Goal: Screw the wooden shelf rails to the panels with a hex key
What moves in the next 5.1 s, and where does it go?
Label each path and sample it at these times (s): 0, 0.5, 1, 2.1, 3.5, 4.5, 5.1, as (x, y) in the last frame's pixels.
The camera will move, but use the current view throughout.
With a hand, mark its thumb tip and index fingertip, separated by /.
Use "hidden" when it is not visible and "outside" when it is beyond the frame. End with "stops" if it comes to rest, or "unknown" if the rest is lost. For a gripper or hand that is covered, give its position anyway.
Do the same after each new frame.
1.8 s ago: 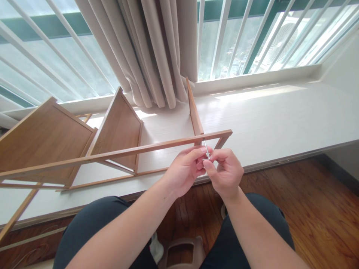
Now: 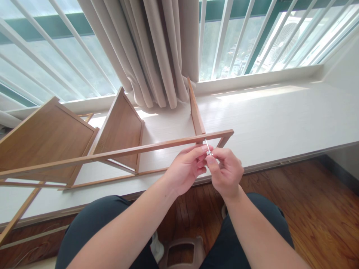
left hand: (210, 145)/(212, 152) (210, 146)/(212, 152) (207, 147)/(206, 157) (186, 235)/(180, 232) stops
right hand: (208, 158)/(208, 162) (210, 157)/(209, 161) (211, 156)/(209, 162) (212, 156)/(207, 164) (213, 156)/(206, 163) stops

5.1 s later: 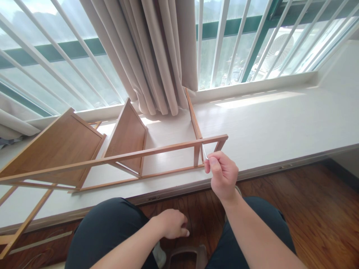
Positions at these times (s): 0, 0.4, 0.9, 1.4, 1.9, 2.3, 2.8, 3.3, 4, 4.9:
right hand: (211, 158)/(207, 166) (211, 159)/(207, 167) (211, 158)/(207, 167) (212, 159)/(207, 168) (213, 160)/(207, 168) (213, 160)/(208, 168) (210, 162)/(206, 169) (211, 164)/(208, 170) stops

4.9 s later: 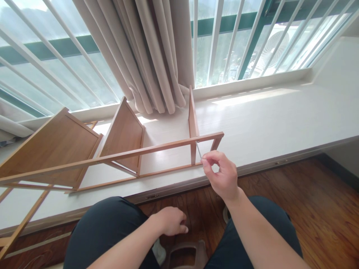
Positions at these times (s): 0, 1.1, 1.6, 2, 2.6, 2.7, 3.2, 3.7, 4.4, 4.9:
right hand: (204, 162)/(204, 161) (207, 164)/(206, 162) (198, 164)/(196, 163) (196, 161)/(193, 160) (198, 162)/(196, 161) (198, 162)/(196, 161) (197, 161)/(197, 162) (196, 159)/(197, 161) (196, 157)/(202, 164) (197, 156)/(201, 164)

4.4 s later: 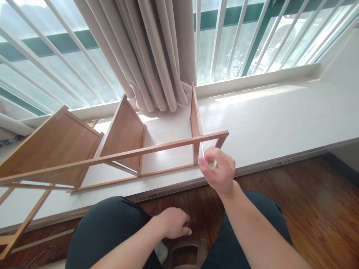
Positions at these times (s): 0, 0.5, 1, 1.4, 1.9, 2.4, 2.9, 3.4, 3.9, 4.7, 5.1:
right hand: (200, 157)/(206, 165) (201, 157)/(205, 166) (202, 157)/(205, 165) (205, 156)/(204, 165) (205, 157)/(204, 165) (205, 157)/(204, 164) (206, 157)/(204, 166) (207, 157)/(203, 165) (207, 158)/(202, 165) stops

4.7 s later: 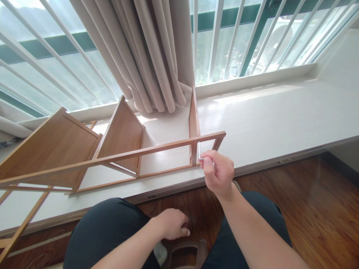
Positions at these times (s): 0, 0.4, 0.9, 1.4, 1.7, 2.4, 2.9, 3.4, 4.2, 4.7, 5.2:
left hand: (188, 236)/(183, 234) (188, 236)/(183, 234) (188, 236)/(183, 234) (188, 236)/(184, 234) (188, 235)/(184, 233) (188, 235)/(184, 233) (191, 231)/(188, 229) (197, 173)/(198, 181) (206, 150)/(206, 160) (204, 147)/(206, 156) (203, 146)/(206, 155)
right hand: (206, 159)/(199, 164) (207, 159)/(199, 163) (207, 160)/(199, 163) (207, 160)/(201, 165) (207, 160)/(203, 165) (208, 161)/(203, 165) (209, 161)/(204, 165) (209, 160)/(204, 165) (203, 164)/(205, 165) (197, 164)/(204, 161) (196, 162)/(202, 162)

